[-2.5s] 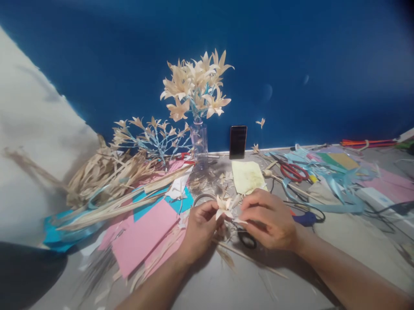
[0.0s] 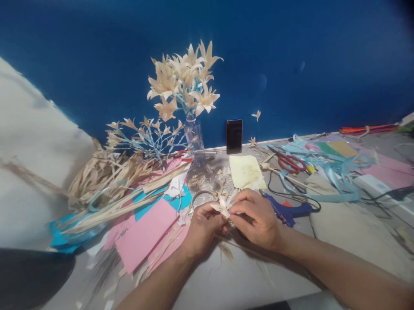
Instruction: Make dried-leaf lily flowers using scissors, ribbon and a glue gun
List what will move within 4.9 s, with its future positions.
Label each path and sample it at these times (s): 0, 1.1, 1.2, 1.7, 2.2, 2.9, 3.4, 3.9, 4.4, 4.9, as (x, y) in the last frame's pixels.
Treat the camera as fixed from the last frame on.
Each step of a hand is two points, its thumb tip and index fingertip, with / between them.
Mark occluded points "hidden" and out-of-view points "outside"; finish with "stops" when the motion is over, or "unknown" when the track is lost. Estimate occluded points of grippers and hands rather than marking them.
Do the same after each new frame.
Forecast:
small dried-leaf lily flower: (223, 208) (220, 202) stops
left hand: (230, 215)/(225, 216) (223, 207)/(218, 215) (223, 207)/(218, 215) (227, 207)/(221, 213) (231, 210)/(224, 216) (231, 212)/(227, 216) (222, 202)/(216, 211) (228, 208)/(219, 213) (221, 204)/(214, 208) (222, 203)/(216, 210)
right hand: (233, 212)/(230, 215) (233, 206)/(233, 210) (232, 208)/(229, 212) (229, 211)/(224, 214) (228, 206)/(229, 208) (228, 205)/(228, 207) (226, 207)/(231, 206) (229, 220)/(227, 208) (230, 209)/(226, 204) (224, 210)/(229, 211)

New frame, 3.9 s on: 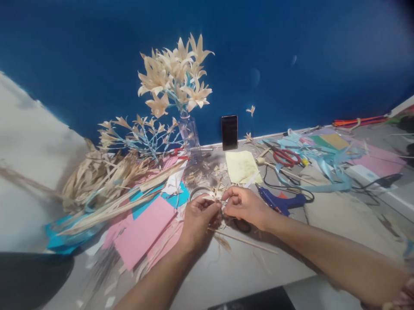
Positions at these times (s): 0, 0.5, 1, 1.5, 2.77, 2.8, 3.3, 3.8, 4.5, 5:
left hand: (224, 202)/(216, 208) (217, 198)/(211, 203) (218, 198)/(212, 205) (221, 200)/(213, 207) (229, 211)/(225, 215) (229, 211)/(226, 215) (231, 213)/(227, 218) (229, 209)/(226, 214) (226, 203)/(222, 213) (224, 206)/(222, 215)
right hand: (226, 214)/(224, 203) (226, 203)/(222, 198) (220, 204)/(225, 205) (220, 204)/(226, 205) (227, 203)/(228, 207) (227, 203)/(228, 207) (227, 205)/(226, 205) (229, 204)/(232, 208) (225, 215)/(224, 205) (227, 208)/(226, 210)

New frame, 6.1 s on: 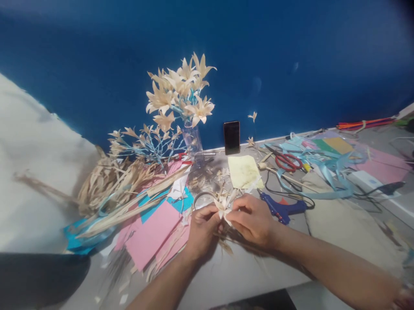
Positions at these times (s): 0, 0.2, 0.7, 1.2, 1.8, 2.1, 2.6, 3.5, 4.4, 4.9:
left hand: (225, 212)/(225, 217) (222, 210)/(223, 215) (227, 213)/(226, 219) (228, 214)/(226, 221) (231, 221)/(225, 224) (227, 217)/(226, 221) (222, 211)/(222, 216) (228, 216)/(225, 219) stops
right hand: (231, 218)/(227, 220) (234, 216)/(230, 219) (232, 211)/(227, 216) (232, 212)/(227, 215) (232, 214)/(227, 216) (232, 213)/(227, 215) (231, 213)/(229, 214) (229, 210)/(233, 219) (233, 204)/(235, 216) (227, 210)/(234, 214)

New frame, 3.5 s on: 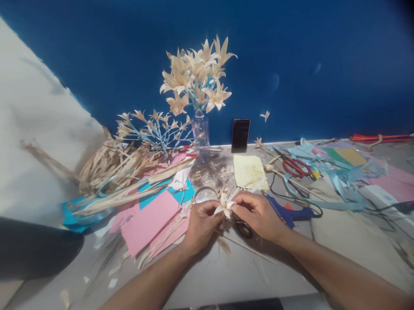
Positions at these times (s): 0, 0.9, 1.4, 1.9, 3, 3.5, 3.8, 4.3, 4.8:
small dried-leaf lily flower: (225, 205) (225, 206) (225, 207) (221, 202) (215, 198) stops
blue hot glue gun: (287, 214) (287, 214) (287, 214) (287, 214) (261, 227) (247, 230) stops
left hand: (230, 212)/(227, 215) (232, 213)/(227, 215) (232, 214)/(225, 219) (227, 206)/(223, 214) (219, 197)/(214, 207) (221, 200)/(212, 210) stops
right hand: (232, 205)/(236, 216) (238, 200)/(238, 212) (231, 205)/(237, 211) (230, 204)/(232, 207) (279, 226)/(262, 215) (263, 228)/(245, 222) stops

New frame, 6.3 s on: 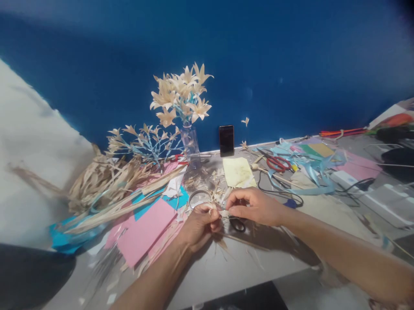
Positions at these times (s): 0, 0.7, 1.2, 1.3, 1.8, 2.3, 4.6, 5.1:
small dried-leaf lily flower: (217, 207) (222, 208) (222, 209) (222, 210) (223, 209) (221, 208) (216, 204) (210, 199)
left hand: (220, 211)/(215, 219) (225, 218)/(225, 220) (222, 215)/(224, 221) (221, 215)/(223, 223) (215, 218)/(221, 225) (220, 216)/(220, 222) (222, 209)/(217, 211) (217, 203)/(213, 210)
right hand: (228, 212)/(228, 213) (234, 211)/(242, 214) (232, 212)/(240, 214) (231, 212)/(240, 213) (230, 213)/(237, 213) (228, 212)/(231, 212) (225, 210)/(219, 207) (228, 199)/(227, 203)

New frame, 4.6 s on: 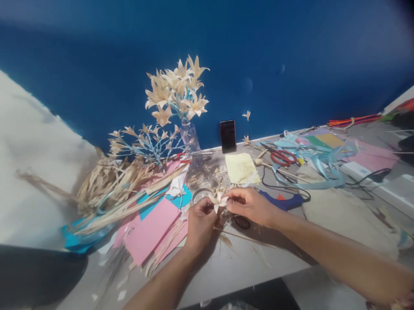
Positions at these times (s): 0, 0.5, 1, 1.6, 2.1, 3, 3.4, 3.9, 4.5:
right hand: (228, 208)/(222, 205) (231, 197)/(229, 201) (224, 207)/(226, 206) (223, 207)/(225, 204) (221, 211)/(222, 206) (220, 208)/(219, 200) (220, 208)/(220, 202) (221, 212)/(220, 206) (223, 211)/(220, 202)

